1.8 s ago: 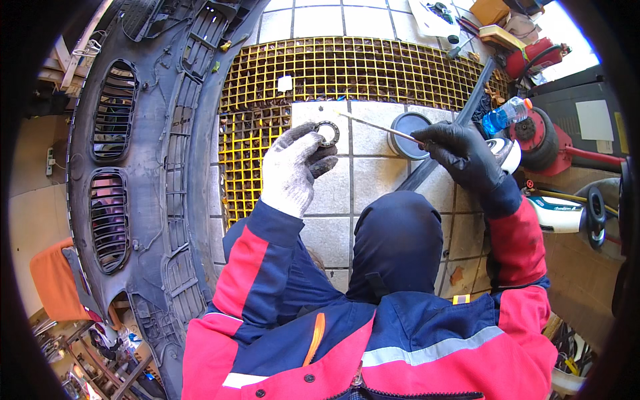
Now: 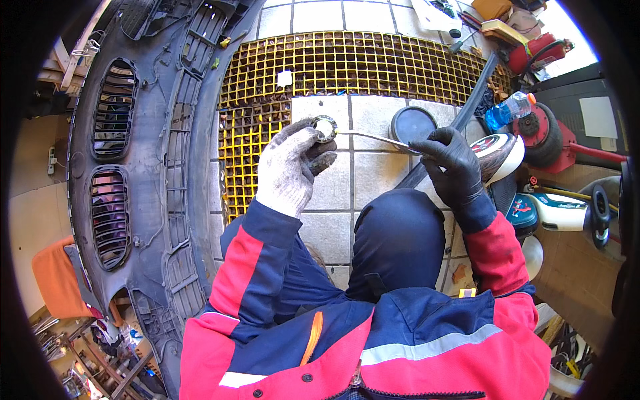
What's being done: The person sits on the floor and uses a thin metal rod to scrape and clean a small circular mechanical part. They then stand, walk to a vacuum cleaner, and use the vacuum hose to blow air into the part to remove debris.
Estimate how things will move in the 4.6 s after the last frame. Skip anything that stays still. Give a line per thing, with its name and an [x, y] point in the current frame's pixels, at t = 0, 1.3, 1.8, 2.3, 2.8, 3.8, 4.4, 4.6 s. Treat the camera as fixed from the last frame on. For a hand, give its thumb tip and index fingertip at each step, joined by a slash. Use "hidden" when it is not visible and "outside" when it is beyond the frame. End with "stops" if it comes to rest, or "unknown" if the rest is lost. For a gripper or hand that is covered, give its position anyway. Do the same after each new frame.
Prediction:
long thin screwdriver: [385, 140] [375, 145] [371, 156] [372, 144] [371, 141] [404, 108] [377, 148] [378, 140]
right hand: [425, 154]/[416, 142] [411, 169]/[402, 155] [407, 175]/[396, 165] [408, 170]/[399, 154] [411, 162]/[395, 144] [415, 145]/[410, 129] [383, 166]/[380, 160] [404, 147]/[416, 133]

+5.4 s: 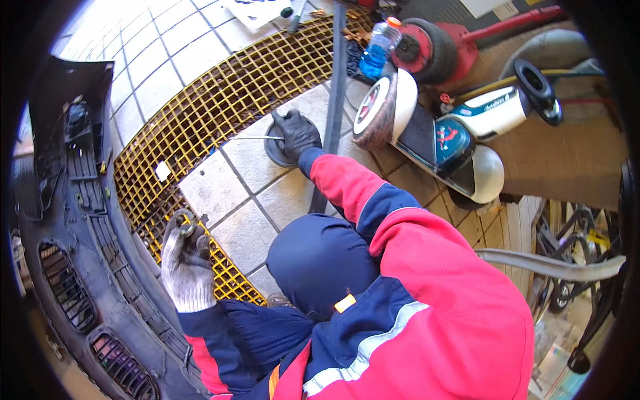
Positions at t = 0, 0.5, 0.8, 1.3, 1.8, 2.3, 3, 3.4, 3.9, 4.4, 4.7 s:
small metal ring bearing: [184, 222] [200, 216] [269, 233] outside hidden hidden hidden hidden hidden hidden hidden
long thin screwdriver: [255, 138] [330, 182] [350, 192] [410, 224] hidden hidden hidden hidden hidden hidden hidden
round gray lidded grease tub: [284, 145] [302, 191] [375, 208] [448, 198] hidden hidden hidden hidden hidden hidden hidden
left hand: [174, 233]/[177, 217] [189, 229]/[195, 211] [252, 240]/[258, 224] outside unknown
right hand: [278, 139]/[277, 119] [318, 196]/[325, 193] [378, 220]/[374, 227] [418, 274]/[401, 250] unknown

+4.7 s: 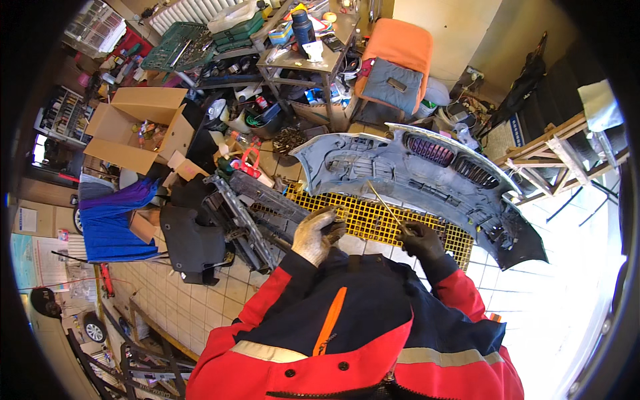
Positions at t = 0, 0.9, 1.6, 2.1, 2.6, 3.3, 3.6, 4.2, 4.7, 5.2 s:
small metal ring bearing: [337, 213] [248, 246] [245, 267] [219, 325] [182, 360] [119, 342] [105, 314] [81, 268] [77, 256] [69, 241]
long thin screwdriver: [388, 208] hidden hidden hidden hidden [141, 303] [131, 271] hidden hidden [96, 216]
left hand: [329, 213]/[334, 206] [241, 255]/[246, 249] [243, 278]/[245, 271] [218, 333]/[217, 327] [182, 366]/[179, 360] [120, 347]/[120, 344] [105, 318]/[106, 314] [80, 271]/[80, 269] [77, 257]/[77, 256] [69, 243]/[70, 242]
right hand: [402, 231]/[400, 226] [314, 190]/[317, 198] [291, 195]/[293, 197] [272, 231]/[277, 231] [211, 276]/[214, 276] [139, 301]/[142, 300] [134, 278]/[137, 281] [104, 242]/[105, 247] [98, 222]/[99, 224] [96, 212]/[96, 215]

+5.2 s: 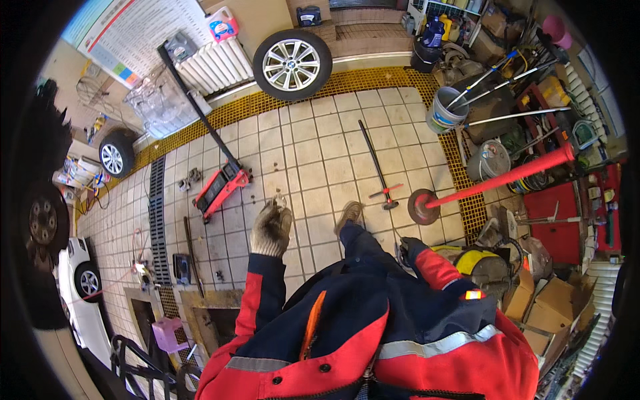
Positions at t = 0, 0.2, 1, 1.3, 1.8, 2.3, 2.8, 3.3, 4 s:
small metal ring bearing: [279, 202] [284, 180] [440, 88] [476, 106] [500, 123] [517, 135] [520, 128] [561, 146] [563, 162]
long thin screwdriver: [399, 245] [368, 194] hidden hidden hidden hidden hidden hidden hidden
left hand: [274, 211]/[277, 204] [289, 190]/[291, 186] [437, 79]/[441, 85] [474, 96]/[478, 105] [501, 116]/[500, 125] [523, 131]/[516, 141] [526, 129]/[520, 137] [532, 131]/[527, 137] [553, 144]/[557, 154]
right hand: [403, 234]/[397, 237] [373, 189]/[370, 195] [445, 136]/[451, 139] [464, 100]/[483, 110] [495, 118]/[502, 124] [513, 128]/[522, 142] [519, 122]/[525, 133] [555, 140]/[564, 148] [560, 155]/[563, 166]

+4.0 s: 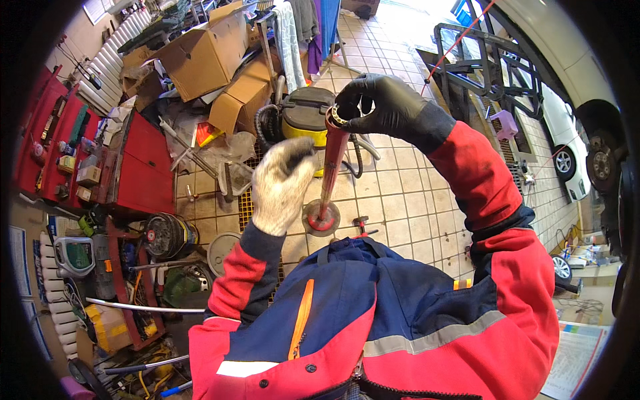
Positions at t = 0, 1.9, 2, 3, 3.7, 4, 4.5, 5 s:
small metal ring bearing: [338, 116] [342, 123] [343, 123] [339, 127] [342, 124] [338, 121] [336, 121] [283, 110]
left hand: [312, 162]/[309, 144] [330, 129]/[338, 120] [331, 129]/[338, 120] [339, 127]/[338, 113] [346, 128]/[347, 112] [338, 122]/[337, 110] [330, 111]/[342, 103] [258, 226]/[264, 229]
right hand: [343, 127]/[342, 112] [369, 171]/[364, 157] [369, 172]/[364, 158] [370, 184]/[365, 173] [374, 195]/[369, 186] [374, 199]/[370, 190] [387, 213]/[383, 207] [408, 272]/[406, 276]

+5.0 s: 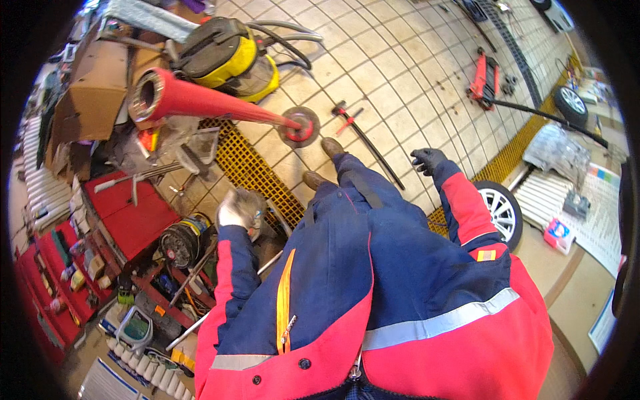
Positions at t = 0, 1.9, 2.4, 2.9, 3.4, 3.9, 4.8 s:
threaded jack screw with red handle and round saddle: [369, 145] [369, 145] [369, 145] [369, 145] [358, 150] [373, 150] [445, 120]
left hand: [230, 192]/[237, 190] [299, 207]/[297, 210] [294, 187]/[287, 187] [336, 128]/[329, 124] [342, 110]/[340, 118] [361, 137]/[357, 147] [406, 132]/[422, 141]
right hand: [410, 151]/[410, 156] [404, 170]/[406, 171] [350, 204]/[348, 205] [377, 179]/[372, 173] [383, 175]/[376, 170] [372, 171]/[378, 168] [467, 104]/[454, 91]

